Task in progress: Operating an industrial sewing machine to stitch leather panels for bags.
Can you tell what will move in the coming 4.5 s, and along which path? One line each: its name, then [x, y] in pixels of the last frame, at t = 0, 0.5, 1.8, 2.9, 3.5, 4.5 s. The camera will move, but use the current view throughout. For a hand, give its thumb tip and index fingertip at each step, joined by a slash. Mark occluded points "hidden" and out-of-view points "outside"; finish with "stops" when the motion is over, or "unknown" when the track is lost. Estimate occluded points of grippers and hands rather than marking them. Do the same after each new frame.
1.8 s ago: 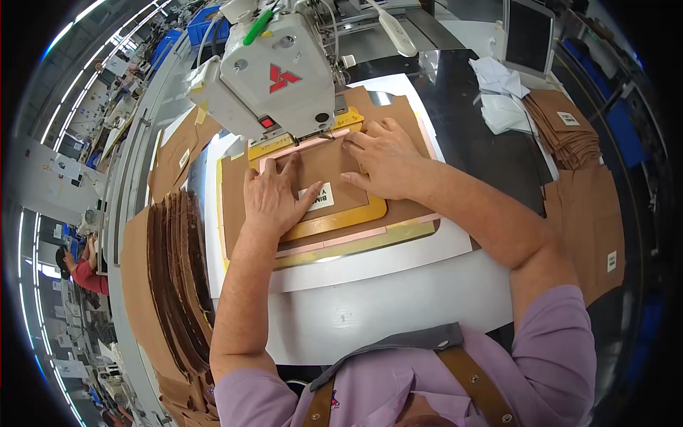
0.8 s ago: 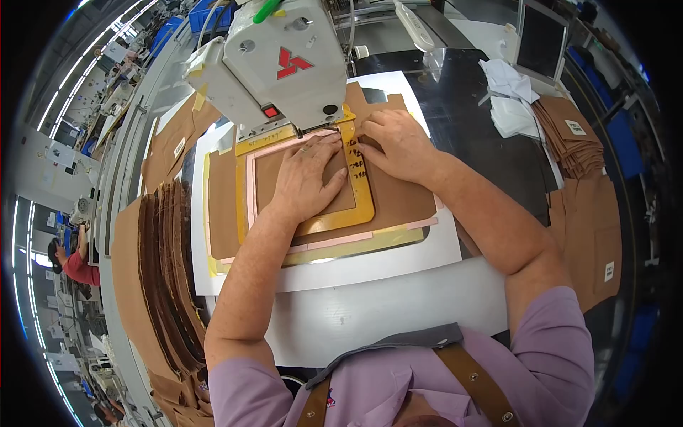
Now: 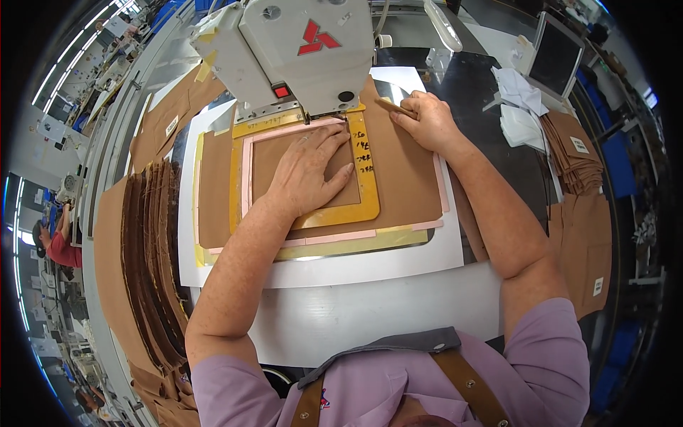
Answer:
brown panel with labelled pocket: [326, 169] [326, 170] [326, 167] [324, 130] [320, 113] [325, 101]
left hand: [346, 166]/[346, 135] [349, 166]/[347, 135] [347, 172]/[347, 141] [335, 176]/[336, 150] [320, 165]/[318, 133] [234, 153]/[221, 139]
right hand: [392, 117]/[399, 115] [394, 117]/[402, 115] [369, 203]/[370, 199] [366, 181]/[365, 148] [356, 154]/[358, 120] [397, 128]/[414, 103]

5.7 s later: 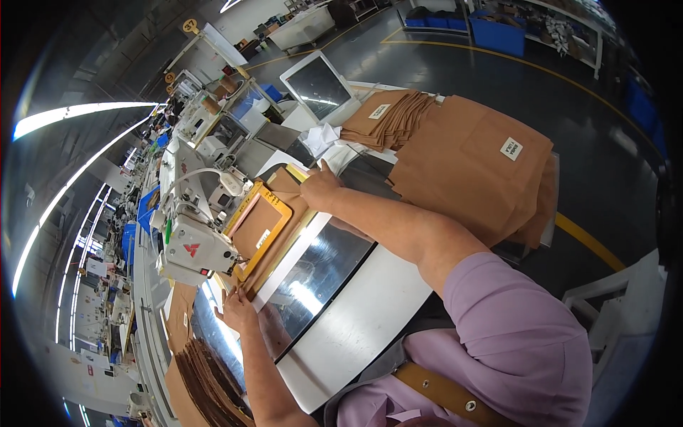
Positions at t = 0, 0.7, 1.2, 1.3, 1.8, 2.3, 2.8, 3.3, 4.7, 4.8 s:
brown panel with labelled pocket: [254, 233] [431, 154] [459, 167] stops
thin white backing strip: hidden hidden hidden hidden hidden [338, 156] [338, 153] [290, 265] [278, 257] [281, 254]
left hand: [239, 290]/[240, 292] [412, 261]/[408, 252] [377, 298]/[371, 285] [361, 305]/[355, 294] [321, 303]/[317, 299] [325, 305]/[320, 299] [325, 304]/[322, 298] [285, 271]/[280, 266] [252, 278]/[244, 275] [278, 276]/[264, 268]
right hand: [307, 199]/[312, 195] [485, 65]/[485, 65] [437, 103]/[429, 96] [392, 148]/[386, 140] [351, 148]/[356, 143] [340, 145]/[343, 142] [345, 141]/[346, 140] [294, 254]/[297, 252] [294, 231]/[300, 223] [298, 229]/[302, 219]

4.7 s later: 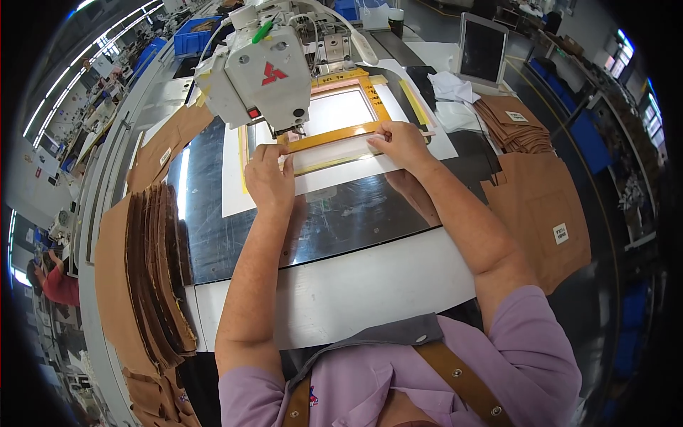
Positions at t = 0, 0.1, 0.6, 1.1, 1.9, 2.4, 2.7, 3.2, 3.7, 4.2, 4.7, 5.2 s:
left hand: [289, 157]/[281, 148] [324, 175]/[314, 155] [338, 185]/[313, 151] [335, 176]/[310, 145] [334, 172]/[308, 145] [331, 172]/[306, 146] [330, 169]/[302, 146] [325, 167]/[298, 148] [291, 165]/[275, 163] [293, 162]/[286, 178] stops
right hand: [369, 142]/[378, 139] [374, 143]/[382, 137] [365, 177]/[371, 141] [356, 164]/[369, 133] [353, 158]/[371, 132] [352, 161]/[366, 131] [352, 159]/[369, 128] [354, 157]/[373, 131] [371, 144]/[393, 124] [389, 131]/[394, 132] [467, 104]/[472, 97] [487, 120]/[494, 116]

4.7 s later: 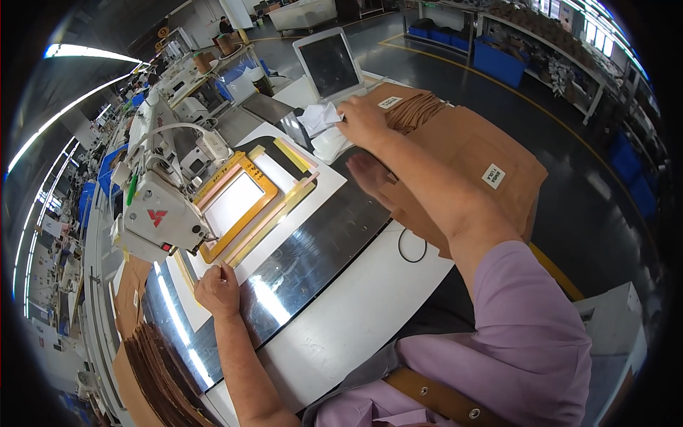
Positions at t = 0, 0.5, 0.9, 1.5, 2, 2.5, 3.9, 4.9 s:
plain brown panel: [130, 386] [130, 386] [130, 386] [130, 386] outside outside [260, 339] [278, 295]
small brown pocket piece with label: [387, 101] [376, 102] [379, 91] [329, 197] [373, 79] [380, 104] [376, 109] [376, 109]
left hand: [222, 263]/[223, 280] [224, 263]/[224, 278] [226, 262]/[225, 276] [243, 281]/[236, 292] [137, 382]/[136, 386] [145, 391]/[143, 394] [229, 322]/[222, 327] [215, 279]/[214, 284]
right hand: [337, 125]/[339, 115] [366, 124]/[372, 115] [384, 91]/[391, 98] [333, 226]/[334, 216] [388, 48]/[388, 50] [381, 118]/[374, 111] [304, 216]/[311, 203] [293, 208]/[300, 202]

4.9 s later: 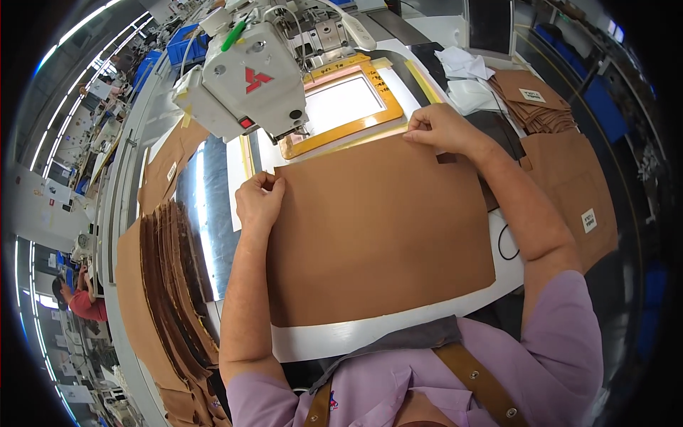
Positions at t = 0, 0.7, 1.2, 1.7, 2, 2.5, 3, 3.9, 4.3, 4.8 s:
plain brown panel: [379, 235] [356, 171] [352, 145] [331, 136] [335, 129] [338, 127] [334, 124] [331, 124] [335, 120] [342, 112]
left hand: [282, 179]/[277, 183] [252, 132]/[246, 128] [270, 152]/[265, 149] [278, 166]/[269, 145] [278, 153]/[270, 134] [268, 137]/[265, 140] [265, 133]/[260, 130] [291, 180]/[267, 156] [292, 183]/[267, 156] [284, 190]/[273, 168]
right hand: [408, 139]/[415, 137] [377, 74]/[378, 76] [380, 74]/[381, 65] [406, 100]/[410, 85] [406, 96]/[411, 83] unknown

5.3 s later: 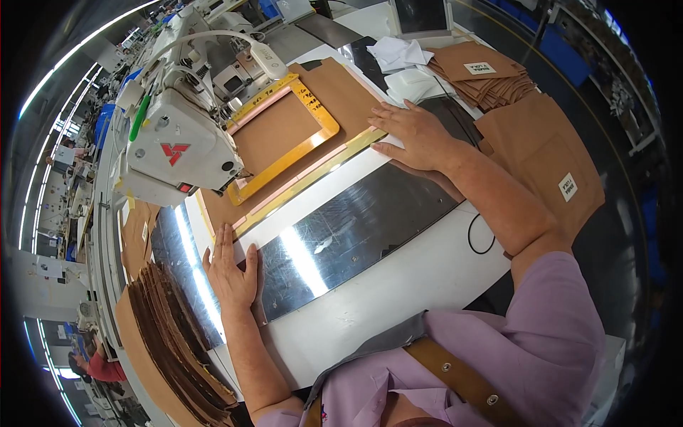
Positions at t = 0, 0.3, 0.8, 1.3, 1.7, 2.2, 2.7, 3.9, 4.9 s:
left hand: [251, 246]/[226, 226] [247, 243]/[222, 222] [248, 244]/[222, 225] [248, 234]/[221, 221] [258, 217]/[225, 206] [256, 213]/[236, 210] [255, 218]/[238, 217] [238, 240]/[219, 227] [235, 241]/[220, 229]
right hand: [378, 147]/[374, 122] [380, 134]/[382, 117] [384, 137]/[380, 117] [389, 124]/[384, 109] [405, 101]/[401, 87] [412, 86]/[411, 71] unknown

